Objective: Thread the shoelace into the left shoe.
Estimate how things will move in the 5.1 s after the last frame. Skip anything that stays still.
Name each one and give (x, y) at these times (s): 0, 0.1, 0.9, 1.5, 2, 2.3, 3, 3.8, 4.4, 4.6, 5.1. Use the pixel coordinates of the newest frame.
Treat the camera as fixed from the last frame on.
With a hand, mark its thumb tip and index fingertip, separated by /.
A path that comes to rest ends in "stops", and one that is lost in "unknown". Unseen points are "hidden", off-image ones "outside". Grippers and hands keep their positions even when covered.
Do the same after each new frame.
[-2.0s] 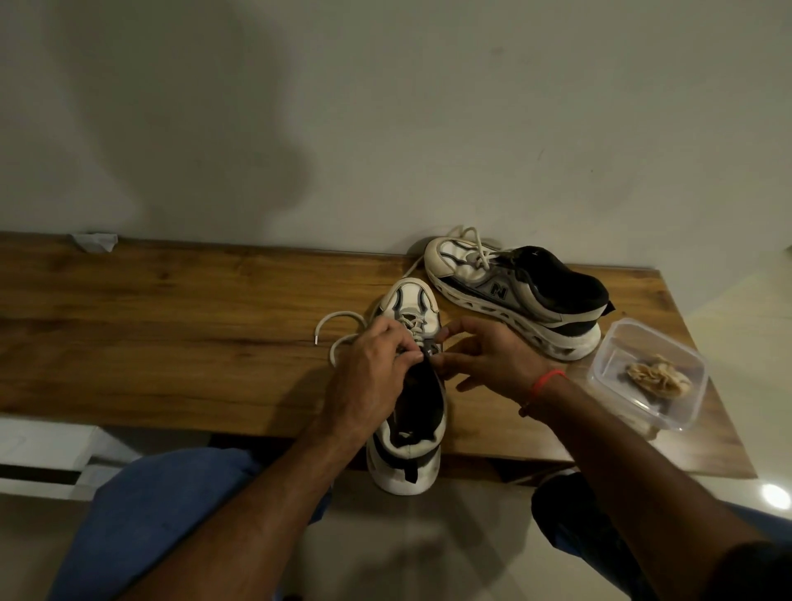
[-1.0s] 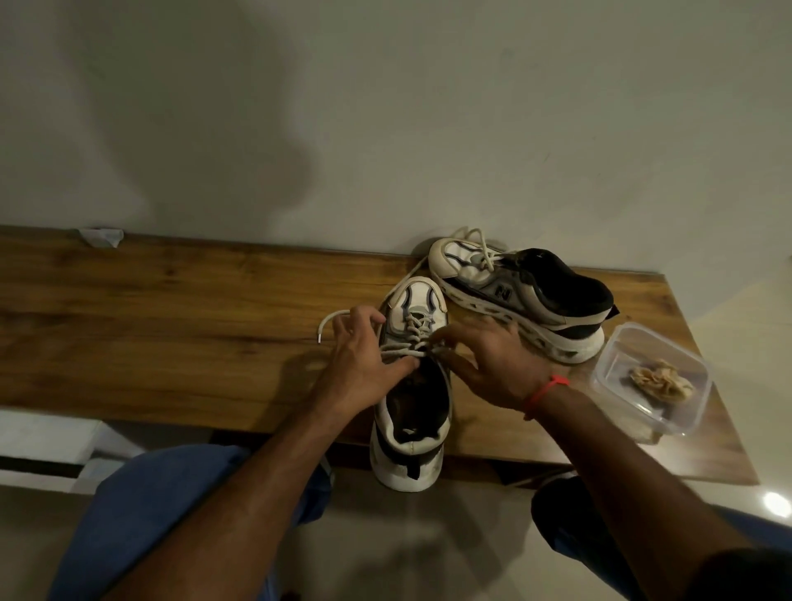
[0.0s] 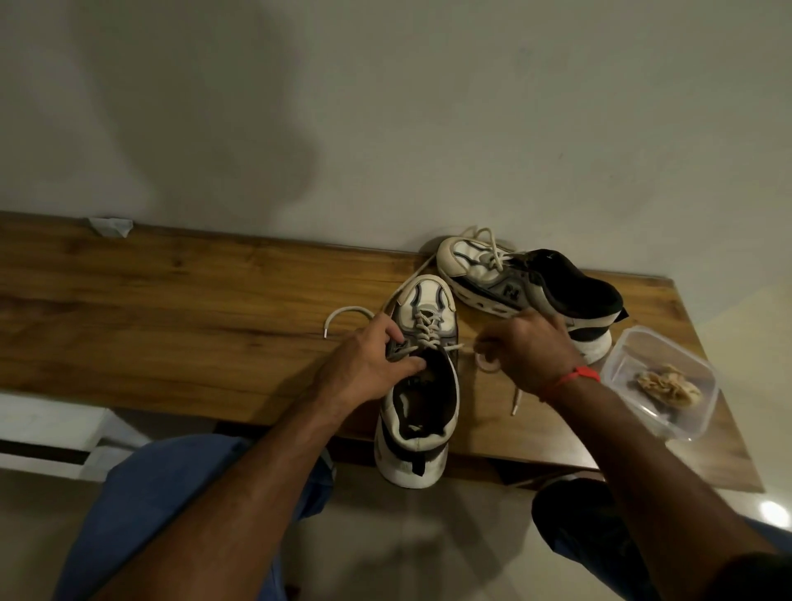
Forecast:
white and black sneaker: (420, 384) (421, 384) (420, 401) (420, 401) (420, 401) (420, 401) (420, 401) (418, 386) (430, 412) stops
white shoelace: (429, 340) (431, 340) (424, 325) (470, 207) (480, 221) (474, 217) (440, 369) (420, 331) (428, 354) (428, 344) (431, 346)
left hand: (422, 356)/(404, 336) (417, 350)/(410, 347) (387, 282)/(395, 275) outside outside outside (401, 236)/(396, 249) (400, 323)/(399, 349) (415, 343)/(409, 359) (426, 306)/(426, 311) (437, 322)/(438, 312)
right hand: (482, 343)/(474, 339) (470, 346)/(460, 340) (468, 301)/(463, 303) outside outside outside (477, 279)/(484, 291) (435, 346)/(447, 341) (455, 342)/(448, 347) (449, 328)/(438, 331) (435, 332)/(429, 349)

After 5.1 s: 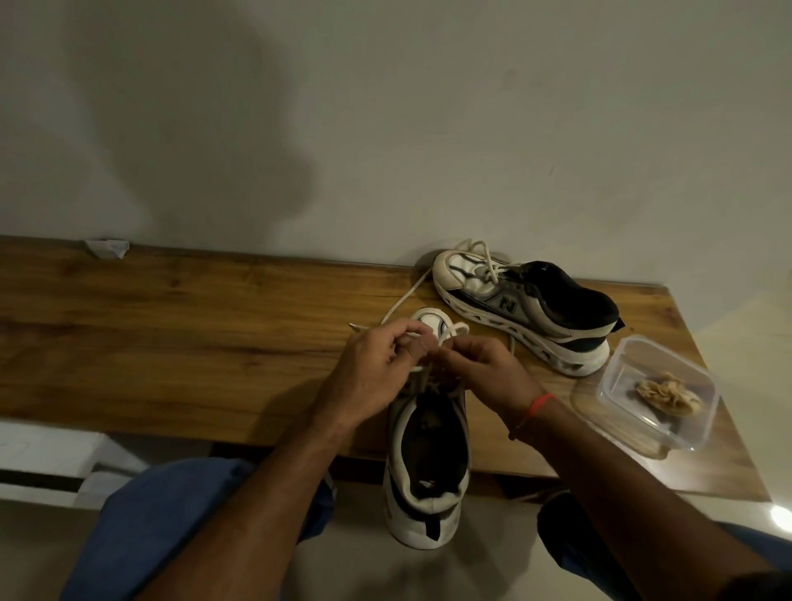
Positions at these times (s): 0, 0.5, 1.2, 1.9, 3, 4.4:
left hand: (433, 338)/(435, 328) (425, 361)/(432, 357) (420, 351)/(431, 340) (427, 363)/(438, 356) (399, 332)/(408, 318) (435, 363)/(438, 372)
right hand: (432, 348)/(427, 365) (435, 371)/(448, 348) (443, 362)/(451, 375) (455, 373)/(449, 369) (442, 355)/(444, 331) (442, 365)/(435, 355)

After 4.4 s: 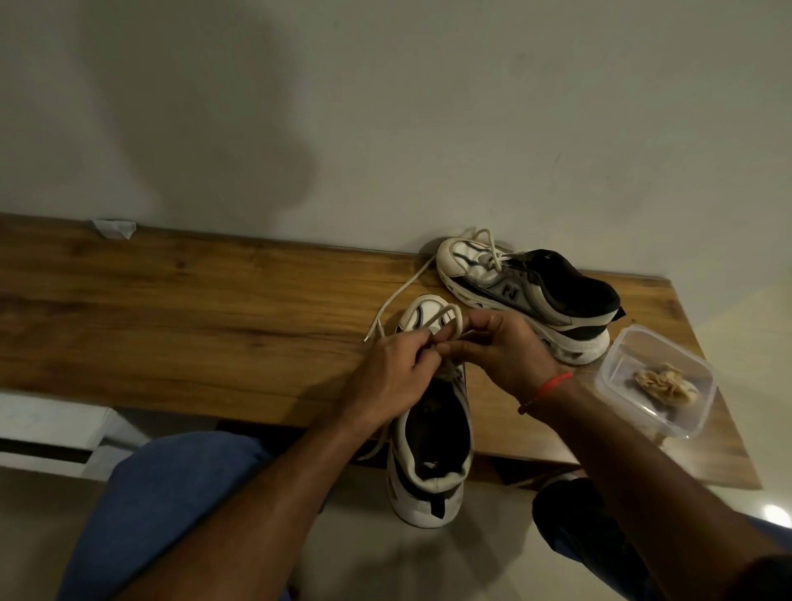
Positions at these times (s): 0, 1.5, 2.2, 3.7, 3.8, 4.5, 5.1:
white shoelace: (438, 337) (440, 348) (438, 348) (436, 362) (435, 362) (435, 361) (425, 357)
left hand: (438, 345)/(440, 355) (440, 312)/(446, 318) (417, 300)/(433, 307) (427, 376)/(422, 367) (434, 377)/(426, 372) (432, 364)/(431, 363) (326, 280)/(339, 282)
right hand: (445, 347)/(438, 338) (445, 361)/(436, 366) (468, 333)/(453, 334) (451, 357)/(445, 354) (451, 355)/(446, 353) (443, 360)/(439, 360) (450, 351)/(445, 351)

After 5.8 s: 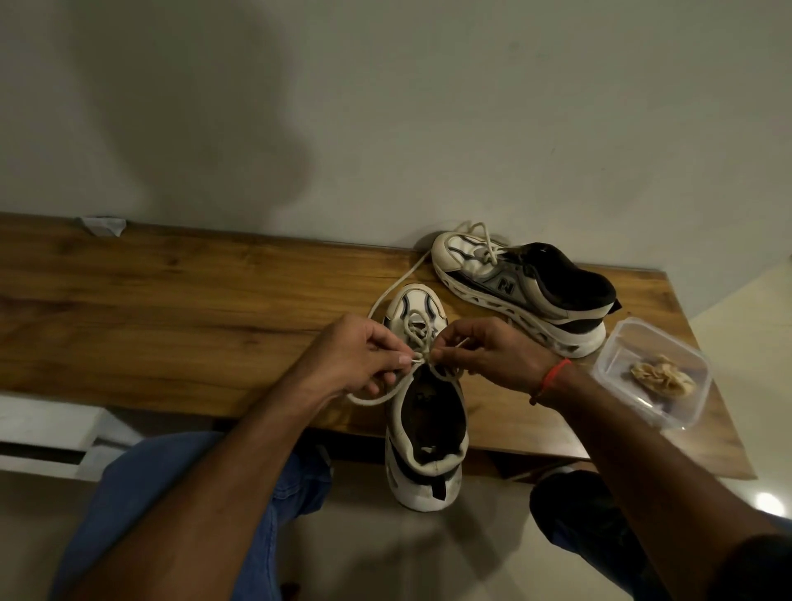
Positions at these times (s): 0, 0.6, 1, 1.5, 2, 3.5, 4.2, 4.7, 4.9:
left hand: (404, 358)/(411, 354) (420, 351)/(418, 352) (418, 358)/(426, 351) (427, 351)/(409, 345) (400, 368)/(402, 339) (419, 341)/(424, 337) (425, 352)/(424, 349) (417, 350)/(427, 344) (425, 349)/(429, 338)
right hand: (437, 351)/(434, 352) (430, 353)/(428, 351) (438, 347)/(433, 347) (435, 353)/(430, 351) (476, 330)/(472, 332) (433, 349)/(438, 352) (434, 349)/(435, 352) (442, 349)/(442, 345) (438, 356)/(435, 348)

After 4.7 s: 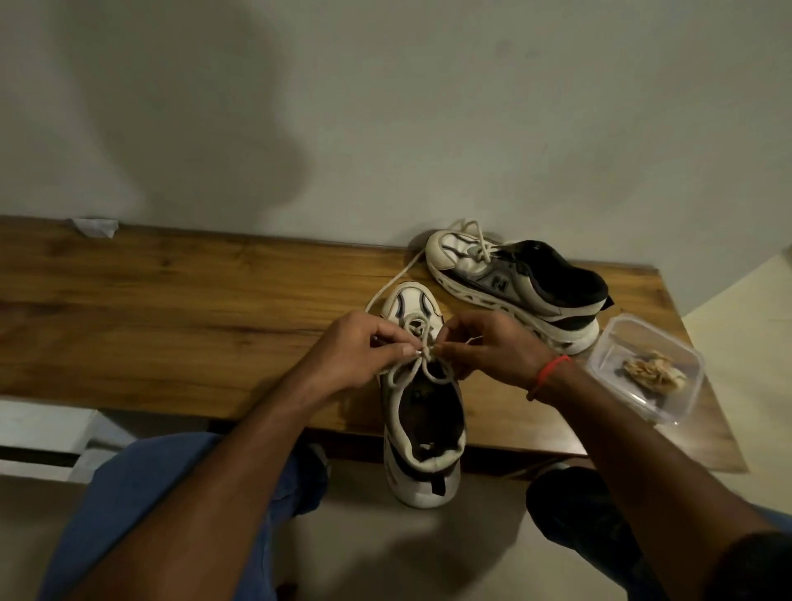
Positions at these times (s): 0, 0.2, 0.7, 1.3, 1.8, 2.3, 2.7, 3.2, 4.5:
white and black sneaker: (421, 395) (421, 395) (421, 395) (432, 393) (435, 394) (437, 394) (437, 394) (436, 393) (312, 336)
white shoelace: (423, 354) (423, 355) (427, 353) (437, 351) (441, 351) (441, 350) (436, 352) (437, 350) (295, 296)
left hand: (412, 349)/(422, 343) (419, 348)/(424, 336) (407, 332)/(432, 322) (420, 354)/(435, 327) (418, 371)/(434, 332) (432, 346)/(456, 321) (423, 338)/(429, 327) (416, 333)/(423, 330) (299, 345)/(277, 287)
right hand: (436, 347)/(437, 343) (433, 354)/(429, 346) (439, 346)/(435, 347) (465, 337)/(458, 340) (483, 347)/(478, 335) (441, 370)/(446, 354) (452, 359)/(454, 354) (468, 369)/(463, 363) (434, 323)/(429, 281)

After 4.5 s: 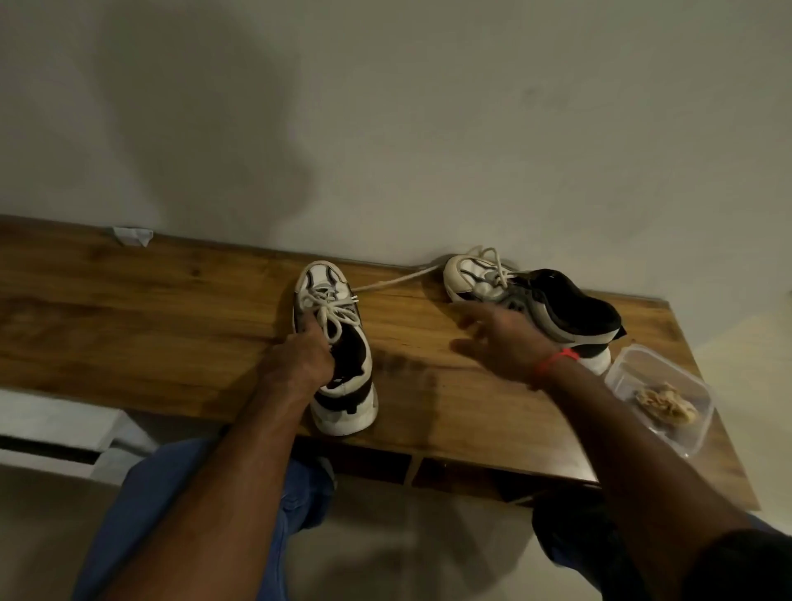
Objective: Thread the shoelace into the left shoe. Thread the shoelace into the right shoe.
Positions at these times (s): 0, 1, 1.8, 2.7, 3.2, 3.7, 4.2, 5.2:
white and black sneaker: (538, 306) (463, 418) (449, 411) (443, 411) (442, 412) (446, 415) (443, 415) (440, 410)
white shoelace: (495, 271) (462, 340) (472, 338) (481, 361) (465, 345) (472, 334) (455, 353) (452, 350)
left hand: (322, 358)/(304, 301) (454, 356)/(445, 337) (430, 351)/(438, 334) (432, 310)/(440, 327) (452, 322)/(461, 326) (452, 331)/(467, 327) (391, 292)/(331, 280) (411, 344)/(412, 345)
right hand: (454, 343)/(449, 303) (462, 373)/(456, 376) (523, 316)/(529, 316) (532, 333)/(551, 303) (471, 362)/(467, 350) (505, 322)/(503, 290) (482, 364)/(482, 357) (487, 359)/(494, 360)

